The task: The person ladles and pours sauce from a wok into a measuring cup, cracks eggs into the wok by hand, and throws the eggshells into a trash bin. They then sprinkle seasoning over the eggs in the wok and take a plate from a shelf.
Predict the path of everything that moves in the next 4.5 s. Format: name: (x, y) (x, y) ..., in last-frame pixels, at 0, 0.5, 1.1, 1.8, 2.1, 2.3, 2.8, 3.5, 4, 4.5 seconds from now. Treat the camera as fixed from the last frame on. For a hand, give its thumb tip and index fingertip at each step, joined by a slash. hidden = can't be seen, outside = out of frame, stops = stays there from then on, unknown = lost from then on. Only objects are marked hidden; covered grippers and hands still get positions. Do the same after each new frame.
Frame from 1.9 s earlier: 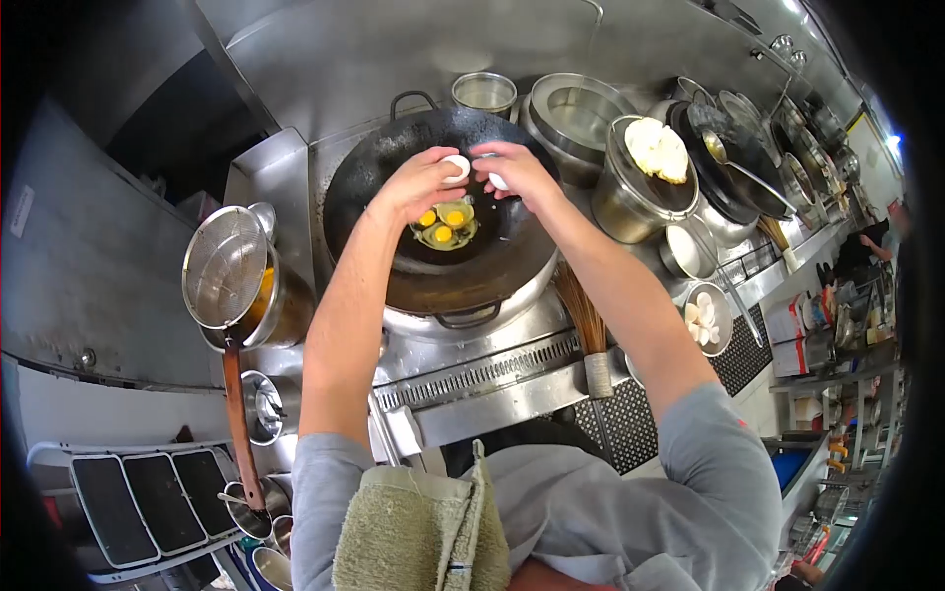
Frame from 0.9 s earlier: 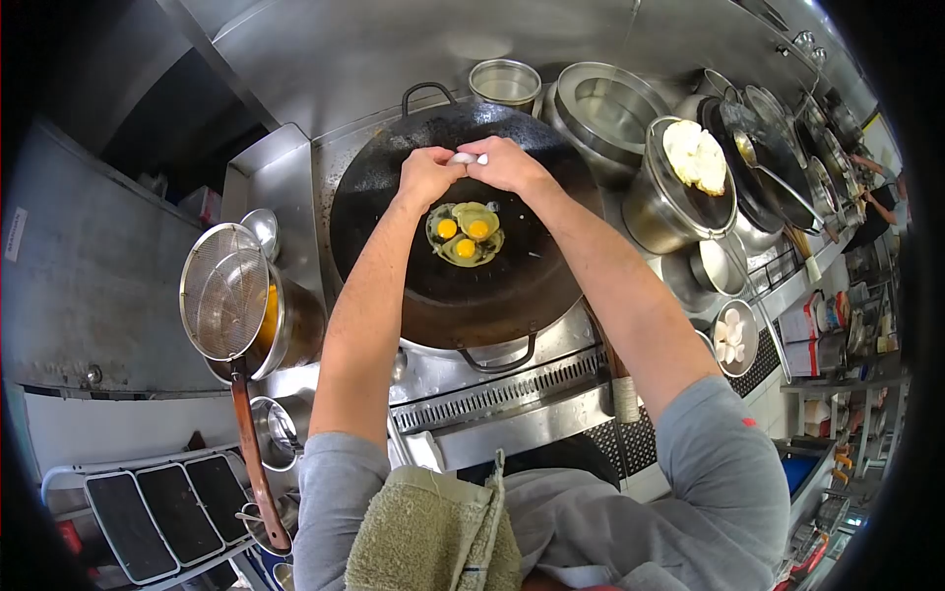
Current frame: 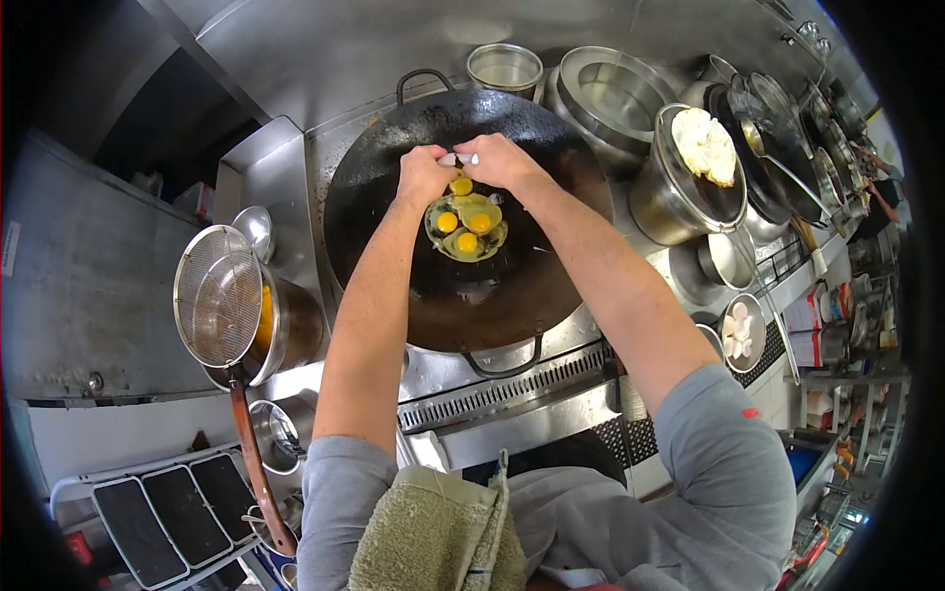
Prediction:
white egg: (458, 160) (484, 141) (586, 210) hidden hidden hidden hidden hidden hidden hidden
white egg: hidden hidden (703, 370) (752, 402) (609, 416) (566, 394) (569, 402) (533, 298) (506, 180) (503, 173)
left hand: (454, 172)/(448, 156) (452, 149)/(452, 147) (586, 210)/(576, 196) (688, 377)/(685, 359) (509, 466)/(504, 455) (488, 491)/(484, 480) (511, 475)/(511, 459) (534, 306)/(521, 276) (502, 187)/(497, 180) (505, 179)/(498, 171)
right hand: (466, 166)/(456, 151) (483, 147)/(484, 135) (702, 356)/(693, 333) (764, 395)/(750, 384) (605, 421)/(600, 405) (562, 404)/(559, 384) (576, 398)/(563, 394) (538, 289)/(525, 275) (504, 195)/(494, 173) (512, 189)/(496, 172)

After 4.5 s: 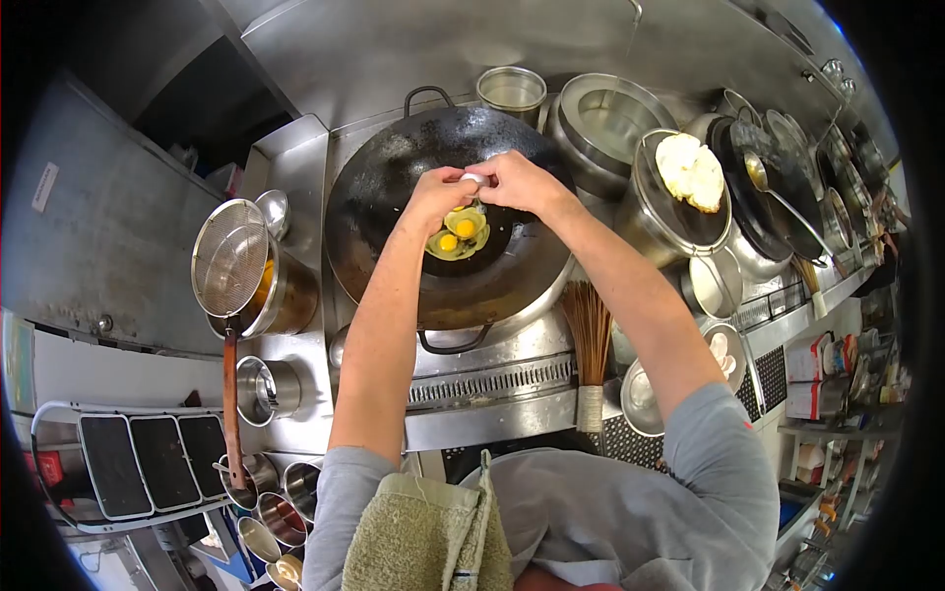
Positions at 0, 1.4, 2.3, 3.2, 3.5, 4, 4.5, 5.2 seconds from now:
small steel bowl: (723, 358) (723, 358) (723, 358) (723, 358) (710, 357) (714, 408) outside outside
pile of white eggshells: (721, 356) (721, 356) (721, 356) (721, 356) (708, 360) (710, 418) outside outside
left hand: (475, 186)/(474, 179) (487, 196)/(479, 180) (467, 186)/(455, 171) (720, 375)/(715, 346) (676, 377)/(674, 357) (516, 531)/(512, 518) outside outside
right hand: (477, 194)/(467, 179) (500, 188)/(490, 184) (502, 170)/(505, 151) (739, 382)/(741, 372) (730, 392)/(722, 394) (747, 431)/(744, 429) outside outside

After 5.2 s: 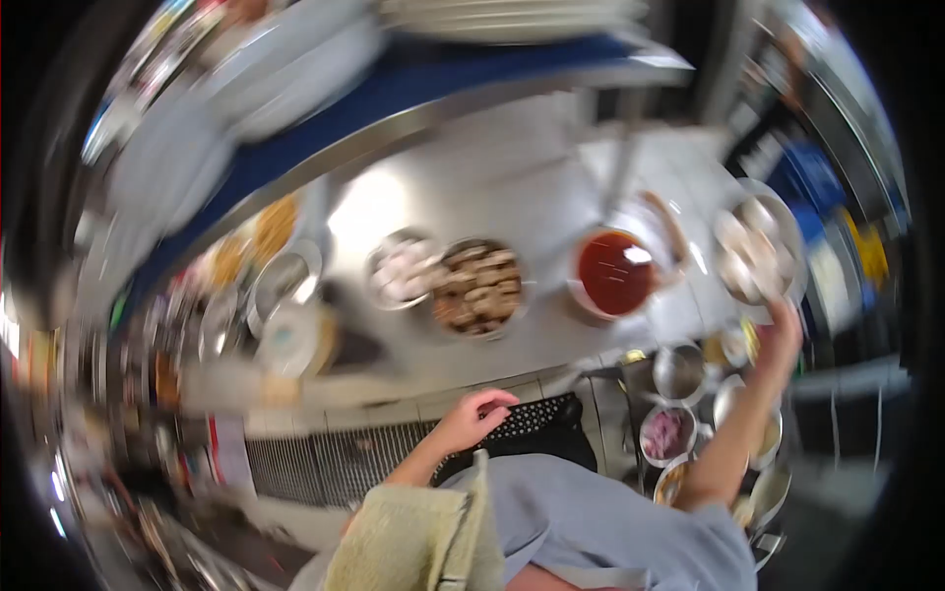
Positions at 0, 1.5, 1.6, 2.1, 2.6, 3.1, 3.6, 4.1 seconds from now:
small steel bowl: (756, 248) (188, 455) (189, 440) (216, 372) (219, 358) (212, 356) (210, 359) (222, 361)
pile of white eggshells: (752, 251) (145, 448) (147, 435) (169, 369) (162, 358) stops
left hand: (502, 404)/(511, 395) (181, 466)/(182, 462) (182, 451)/(182, 447) (211, 380)/(202, 373) (212, 369)/(205, 357) (207, 367)/(199, 356) (206, 370)/(199, 362) (217, 370)/(210, 363)
right hand: (775, 301)/(771, 293) (178, 398)/(181, 398) (181, 383)/(183, 382) (192, 380)/(194, 380) stops

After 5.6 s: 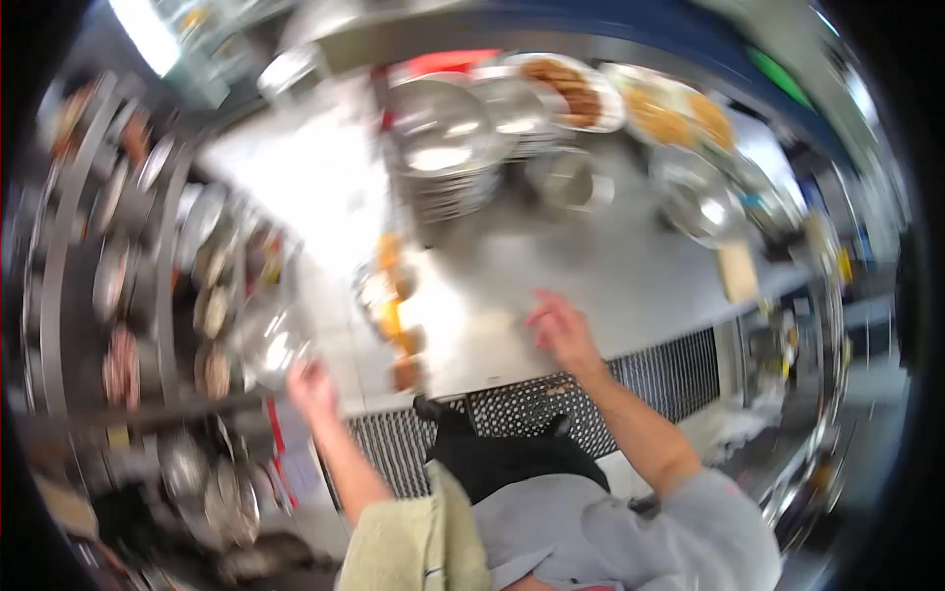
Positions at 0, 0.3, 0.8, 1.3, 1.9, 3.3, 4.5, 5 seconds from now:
small steel bowl: (276, 343) (453, 485) (792, 357) (799, 260) hidden hidden hidden (801, 257)
left hand: (303, 365)/(302, 367) (455, 519)/(444, 493) (774, 359)/(772, 358) (797, 275)/(794, 269) (811, 407)/(799, 410) (782, 365)/(778, 363) (826, 441)/(824, 451) (844, 340)/(838, 351)
right hand: (542, 318)/(532, 305) (726, 395)/(717, 402) (812, 415)/(807, 423) (787, 467)/(793, 469) (783, 442)/(780, 441) (717, 485)/(717, 487) (816, 431)/(817, 416) (876, 371)/(873, 356)

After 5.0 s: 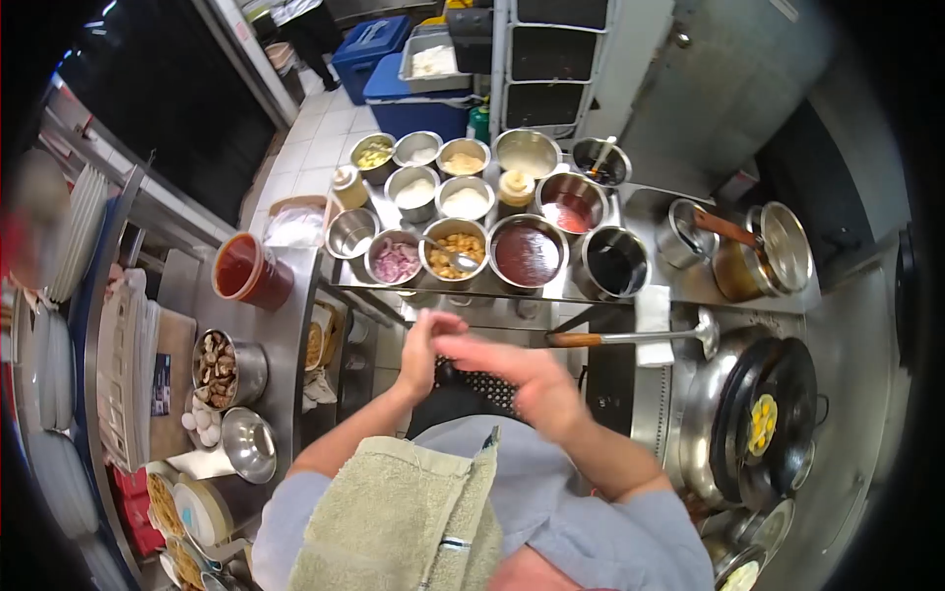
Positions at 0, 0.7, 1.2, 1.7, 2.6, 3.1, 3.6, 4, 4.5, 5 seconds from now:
left hand: (425, 312)/(454, 318) (372, 434)/(375, 439) (377, 442)/(383, 446) (370, 429)/(375, 430) (428, 369)/(426, 375) (445, 368)/(442, 374) (442, 373)/(440, 378) (454, 368)/(452, 372) (455, 373)/(452, 377) (473, 372)/(473, 372)
right hand: (518, 387)/(459, 342) (400, 170)/(401, 164) (420, 150)/(422, 153) (417, 147)/(417, 146) (828, 403)/(830, 400) (822, 427)/(824, 427) (811, 439)/(813, 437) (809, 422)/(812, 420) (808, 430)/(811, 427) (804, 432)/(805, 430)

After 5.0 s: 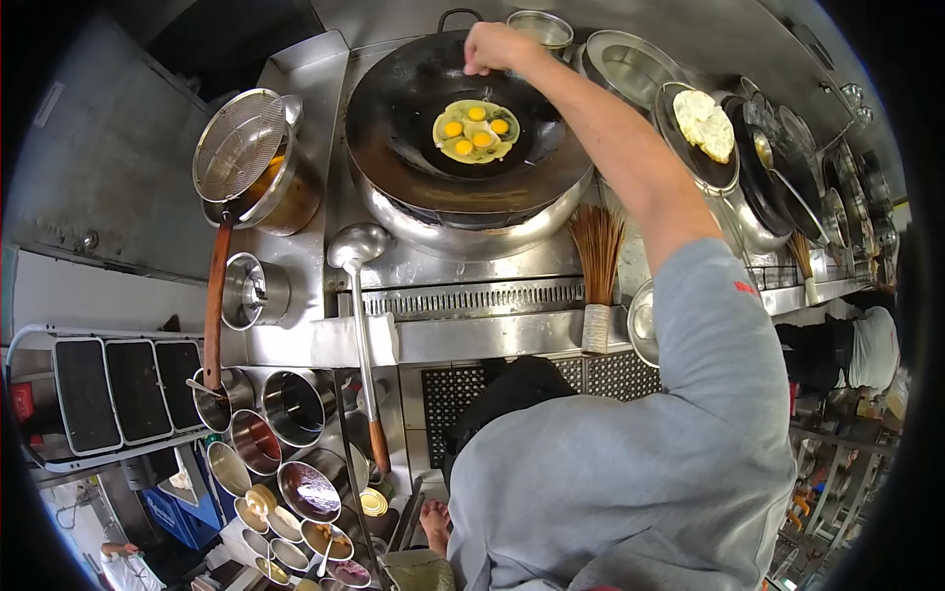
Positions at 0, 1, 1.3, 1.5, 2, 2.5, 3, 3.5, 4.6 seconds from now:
left hand: (433, 499)/(432, 500) (431, 503)/(432, 503) (429, 504)/(433, 503) (393, 476)/(394, 465) (561, 422)/(584, 392) (622, 453)/(625, 436) (744, 514)/(762, 501) (716, 418)/(717, 424) (609, 586)/(609, 577)
right hand: (482, 70)/(480, 68) (469, 60)/(474, 56) (486, 108)/(480, 104) (518, 44)/(518, 43) (566, 221)/(523, 191) (770, 526)/(772, 482) (736, 458)/(723, 437) (743, 449)/(743, 418) unknown

